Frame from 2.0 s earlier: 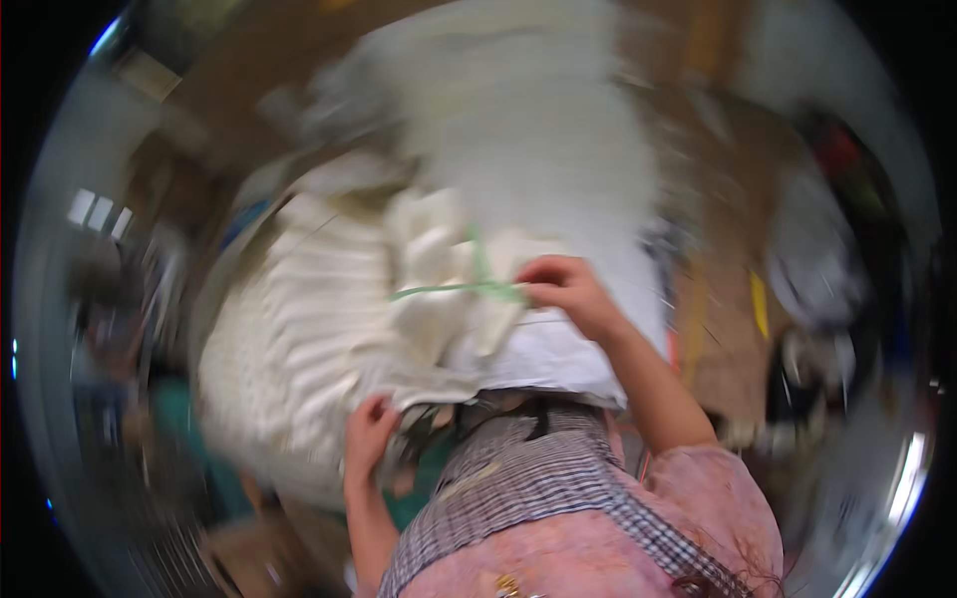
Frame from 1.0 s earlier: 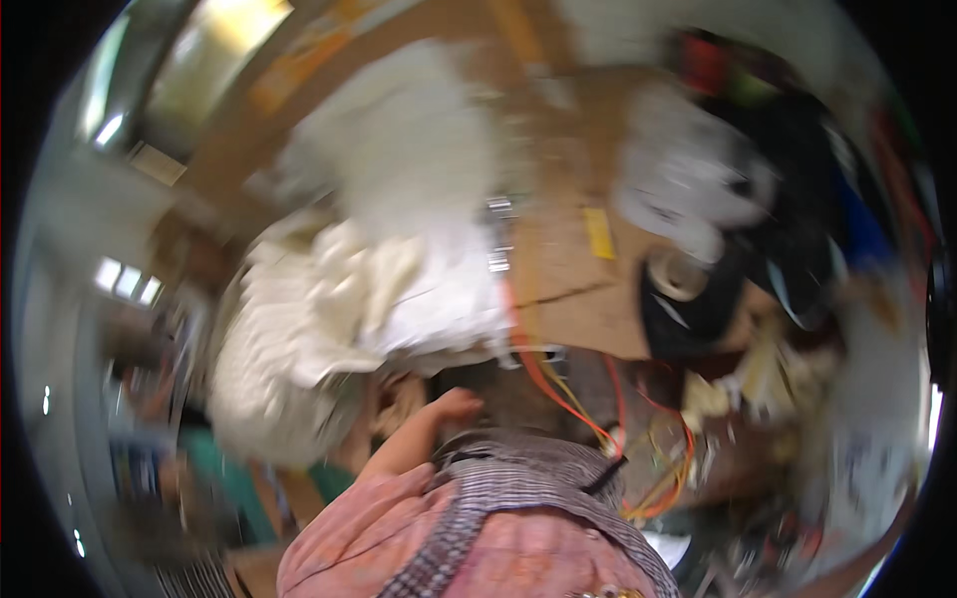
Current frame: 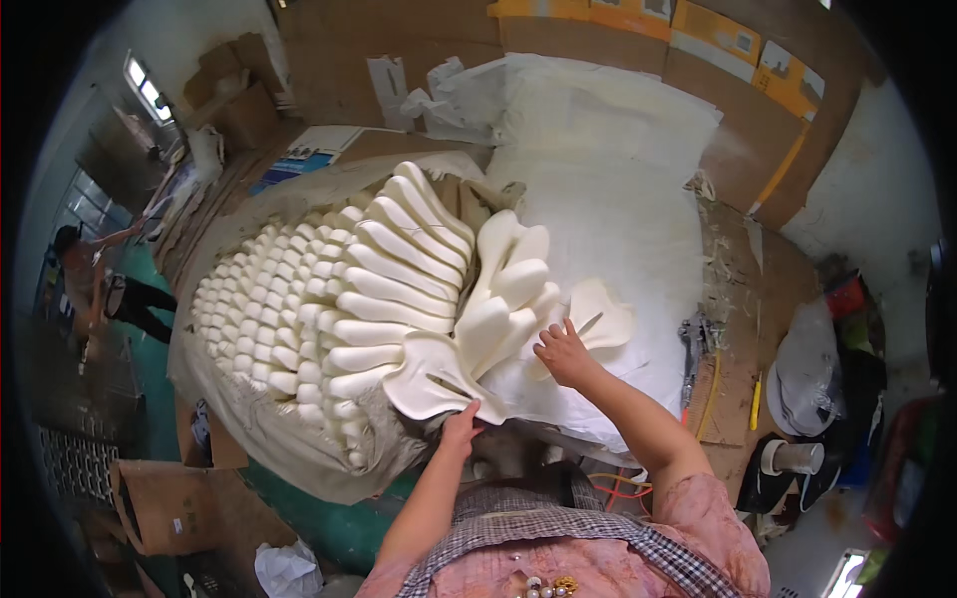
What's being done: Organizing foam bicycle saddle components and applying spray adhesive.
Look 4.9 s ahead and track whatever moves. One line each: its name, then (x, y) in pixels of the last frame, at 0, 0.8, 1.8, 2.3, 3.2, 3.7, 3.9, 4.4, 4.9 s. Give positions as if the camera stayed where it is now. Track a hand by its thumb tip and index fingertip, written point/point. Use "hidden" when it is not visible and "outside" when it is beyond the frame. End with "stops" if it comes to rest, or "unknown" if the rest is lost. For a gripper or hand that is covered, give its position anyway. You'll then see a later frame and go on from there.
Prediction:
white foam saddle: (594, 318) (676, 177) (678, 156) (678, 156) (678, 156) (678, 156) (678, 156) (684, 159) hidden
white foam saddle: (437, 381) (651, 202) (637, 178) (637, 178) (637, 178) hidden hidden hidden hidden
white foam saddle: (516, 284) hidden (519, 262) (542, 229) (681, 183) (688, 191) (685, 198) (684, 164) hidden
white foam saddle: (481, 332) hidden (523, 366) (567, 346) (600, 266) (656, 272) (682, 264) (712, 214) (708, 223)
white foam saddle: hidden hidden (535, 328) (589, 305) (693, 227) (693, 227) (693, 227) hidden hidden
left hand: (478, 403)/(477, 402) (654, 169)/(654, 168) (497, 396)/(477, 378) (554, 372)/(544, 331) (560, 269)/(554, 275) (643, 277)/(636, 280) (671, 278)/(660, 270) (701, 230)/(692, 222) (696, 238)/(686, 227)
right hand: (554, 363)/(542, 350) (692, 133)/(720, 131) (535, 290)/(513, 278) (554, 254)/(546, 214) (682, 170)/(678, 153) (684, 182)/(680, 155) (685, 193)/(685, 172) (705, 180)/(700, 174) (699, 201)/(695, 183)

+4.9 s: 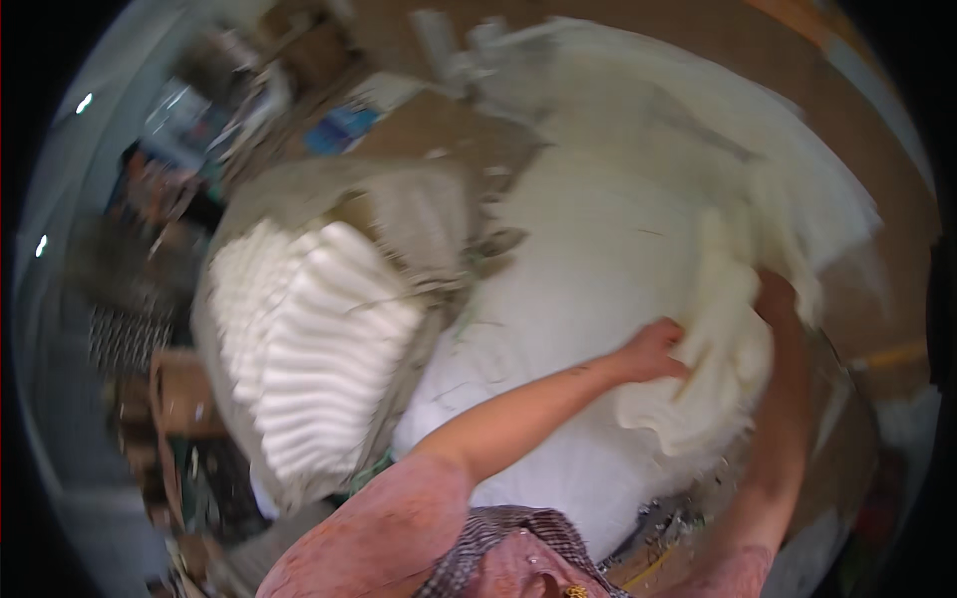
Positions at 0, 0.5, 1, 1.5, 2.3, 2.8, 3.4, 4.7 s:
woven sack of foam saddles: (329, 314) (329, 314) (329, 314) (329, 314) (329, 314) (329, 314) (344, 328) (336, 330)
white foam saddle: (700, 374) (659, 379) stops
row of nested foam saddles: (336, 351) (336, 351) (341, 374) (336, 369) (445, 275) (555, 277) (436, 350) (436, 350)
white foam saddle: hidden hidden hidden hidden hidden (297, 461) (304, 462) (446, 473)
left hand: (682, 375)/(683, 348) (505, 397)/(504, 362) (321, 488)/(300, 479) (312, 432)/(290, 417) (333, 410)/(286, 351) (590, 314)/(556, 256) (325, 501)/(324, 502) (286, 475)/(277, 474)
right hand: (750, 297)/(756, 267) (770, 309)/(784, 290) (357, 264)/(376, 227) (376, 296)/(384, 252) (672, 161)/(673, 117) (696, 284)/(715, 247) (334, 469)/(325, 457) (510, 393)/(511, 370)

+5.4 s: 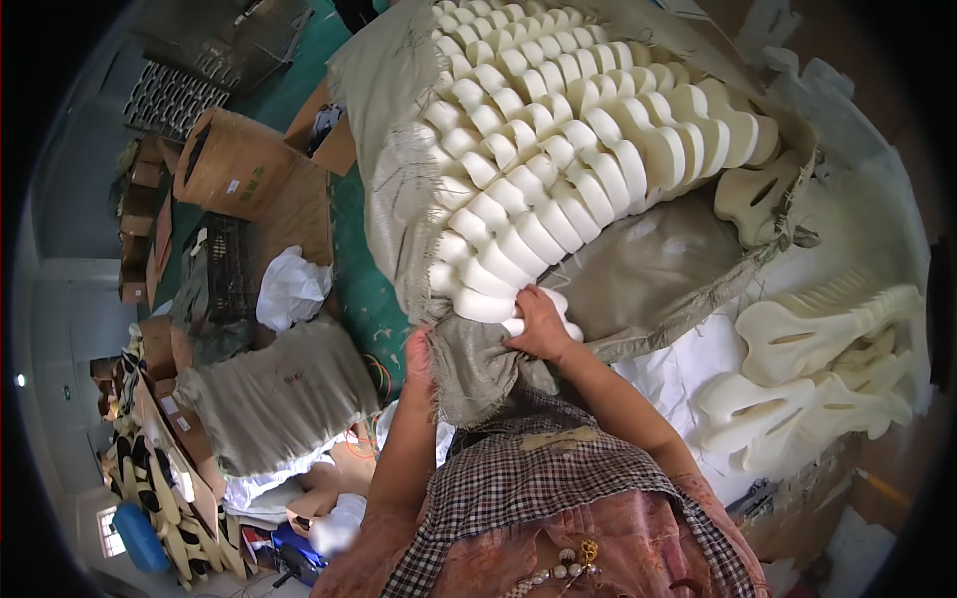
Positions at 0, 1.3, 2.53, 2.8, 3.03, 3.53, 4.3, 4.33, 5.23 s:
woven sack of foam saddles: (576, 187) (562, 123) stops
row of nested foam saddles: (598, 202) (592, 191) (743, 319) (815, 317) (811, 334) (814, 382) (824, 403) (825, 400) (802, 404)
white foam saddle: (546, 314) (753, 404) hidden hidden hidden hidden hidden hidden hidden
white foam saddle: hidden hidden hidden hidden hidden hidden (806, 469) (806, 467) (805, 534)
white foam saddle: hidden hidden hidden hidden hidden hidden (893, 326) (893, 329) (871, 332)
left hand: (428, 322)/(448, 310) (454, 243)/(481, 233) (641, 226)/(645, 179) (823, 377)/(834, 302) (799, 389)/(805, 328) (807, 393)/(822, 363) (870, 348)/(871, 322) (879, 336)/(877, 311) (853, 409)/(863, 392)
right hand: (505, 343)/(510, 302) (837, 377)/(853, 369) (803, 439)/(838, 425) (849, 397)/(855, 394) (850, 422)/(861, 417) (838, 412)/(857, 412) (856, 451)/(872, 456) (858, 453)/(873, 457) unknown

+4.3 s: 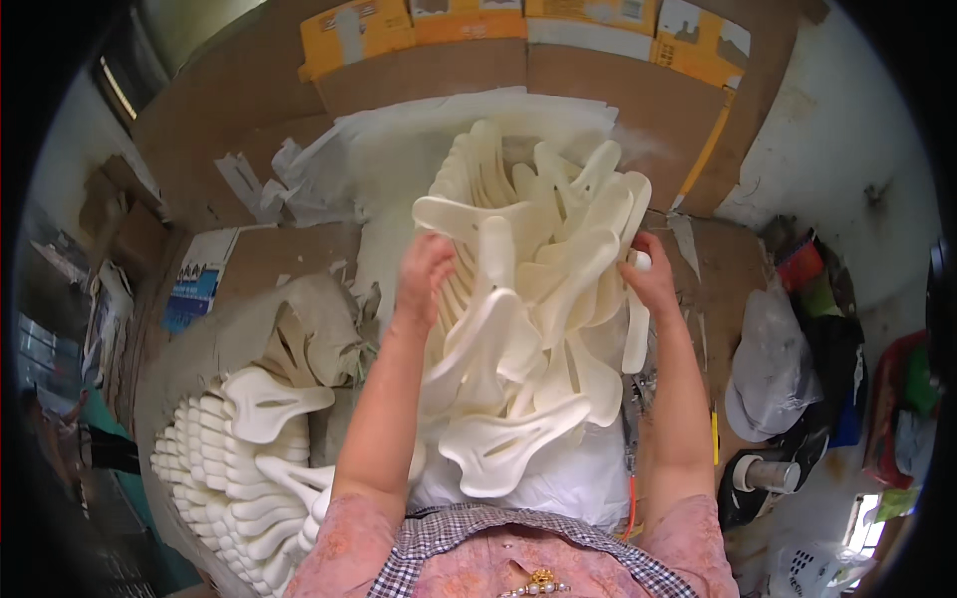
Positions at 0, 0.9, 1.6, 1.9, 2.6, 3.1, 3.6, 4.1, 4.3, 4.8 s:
metal spray gun: (637, 404) (637, 404) (637, 404) (637, 404) (637, 404) (637, 404) (637, 404) (637, 404) (637, 404) (629, 385)
row of nested foam saddles: (535, 321) (524, 360) (524, 360) (524, 360) hidden hidden hidden hidden hidden hidden
small stack of foam saddles: (333, 509) (333, 509) (333, 509) (333, 509) (379, 427) (499, 415) stops
white foam saddle: (637, 311) (686, 360) (477, 346) (477, 346) hidden hidden hidden hidden hidden hidden
white foam saddle: (471, 218) (465, 293) stops
left hand: (463, 257)/(454, 236) (559, 279)/(553, 250) (313, 581)/(321, 587) (364, 549)/(356, 541) (411, 521)/(358, 497) (508, 473)/(460, 451) (423, 520)/(414, 514) (473, 576)/(472, 572) (418, 545)/(414, 537) (368, 518)/(369, 515)
right hand: (621, 263)/(639, 228) (742, 339)/(727, 294) (632, 399)/(631, 388) (436, 494)/(406, 459) (441, 464)/(470, 367) (620, 394)/(633, 359) (534, 410)/(525, 382) (494, 489)/(477, 482) (619, 444)/(624, 431) (622, 410)/(628, 380)

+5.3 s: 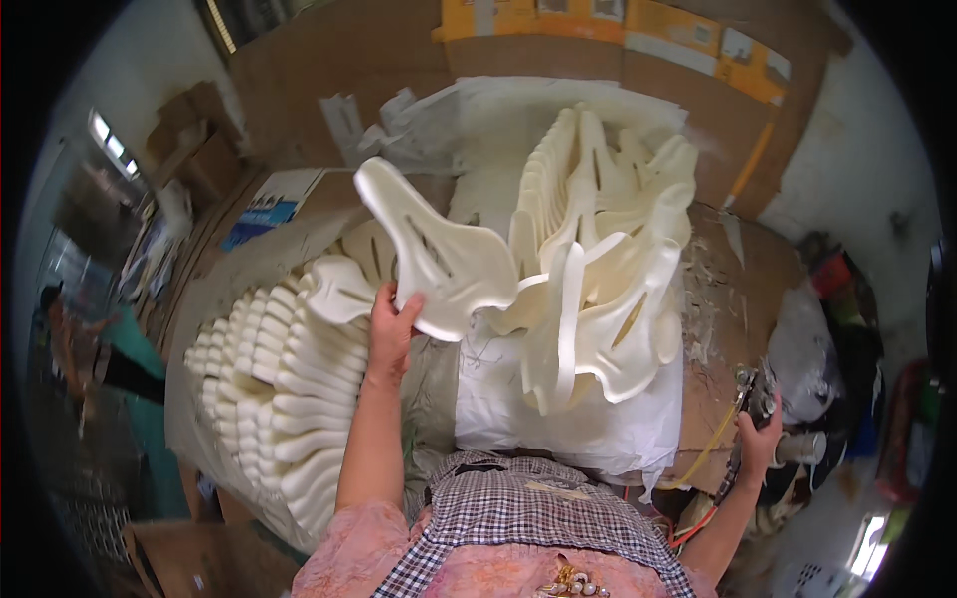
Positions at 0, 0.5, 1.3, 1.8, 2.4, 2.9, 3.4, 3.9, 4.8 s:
metal spray gun: (757, 395) (631, 529) (548, 513) (560, 542) (564, 559) (590, 596) outside outside (612, 574)
white foam saddle: (438, 257) (478, 237) (388, 255) (184, 217) (184, 217) (184, 217) (184, 217) hidden hidden
white foam saddle: (562, 329) (562, 329) (562, 329) (561, 336) (567, 351) (533, 334) (209, 261) stops
white foam saddle: (631, 321) (631, 321) (631, 321) (631, 321) (631, 321) (631, 321) (643, 349) (626, 333) hidden
left hand: (418, 295)/(409, 279) (493, 260)/(493, 233) (458, 274)/(462, 252) (538, 373)/(547, 347) (559, 340)/(552, 327) (528, 312)/(534, 297) (605, 358)/(609, 320) (575, 311)/(579, 293) (529, 282)/(537, 285)
right hand: (745, 417)/(768, 383) (578, 569)/(640, 502) (491, 534)/(552, 486) (503, 562)/(577, 520) (519, 575)/(584, 546) outside/(613, 584) outside outside (581, 589)/(629, 560)

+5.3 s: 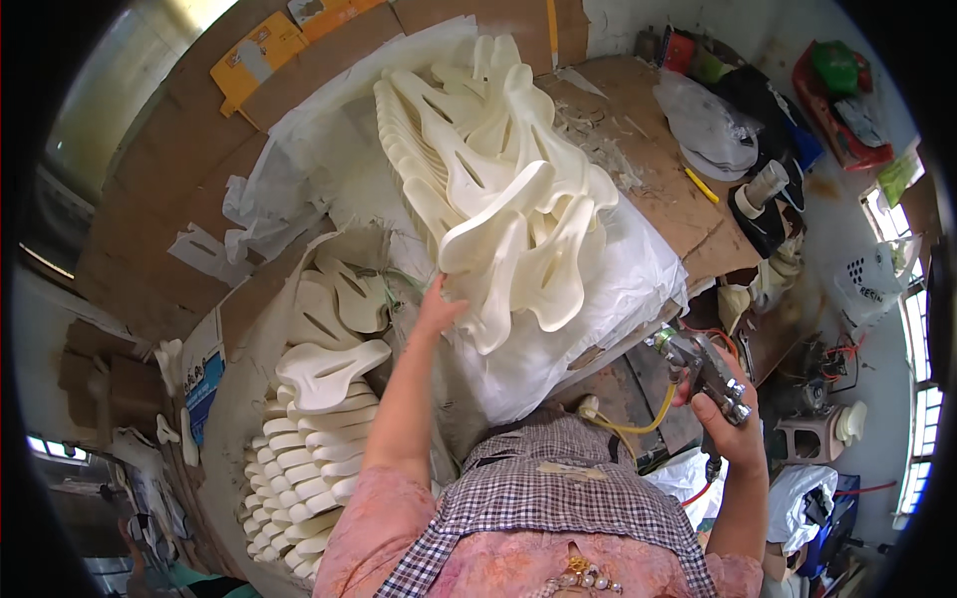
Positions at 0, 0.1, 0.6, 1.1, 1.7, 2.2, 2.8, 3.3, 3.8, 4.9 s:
metal spray gun: (703, 369) (695, 378) (728, 400) (744, 396) (719, 391) (767, 368) (784, 313) (771, 344) (769, 382) (741, 210)
white foam saddle: (496, 287) (513, 299) (535, 278) (487, 264) (404, 233) hidden hidden hidden hidden hidden
white foam saddle: (493, 217) (493, 217) (493, 217) (493, 217) (493, 217) (494, 247) hidden hidden hidden hidden
white foam saddle: hidden hidden hidden hidden hidden (555, 151) (546, 161) (320, 127) hidden hidden
white foam saddle: (558, 266) (558, 266) (558, 266) (558, 266) (558, 266) (558, 266) (558, 266) (558, 266) (580, 278) hidden
white foam saddle: hidden hidden hidden hidden hidden hidden (466, 230) (466, 230) (466, 230) (481, 161)
left hand: (467, 301)/(449, 272) (484, 316)/(470, 289) (510, 314)/(506, 287) (466, 297)/(461, 273) (395, 271)/(392, 250) (457, 264)/(456, 247) (514, 197)/(501, 191) (394, 190)/(402, 188) (541, 314)/(533, 288) (476, 202)/(459, 196)
right hand: (693, 401)/(701, 346) (689, 409)/(694, 353) (719, 441)/(731, 373) (736, 437)/(745, 366) (709, 423)/(717, 364) (762, 405)/(765, 347) (785, 341)/(778, 292) (773, 375)/(764, 326) (769, 411)/(764, 363) (751, 233)/(727, 199)

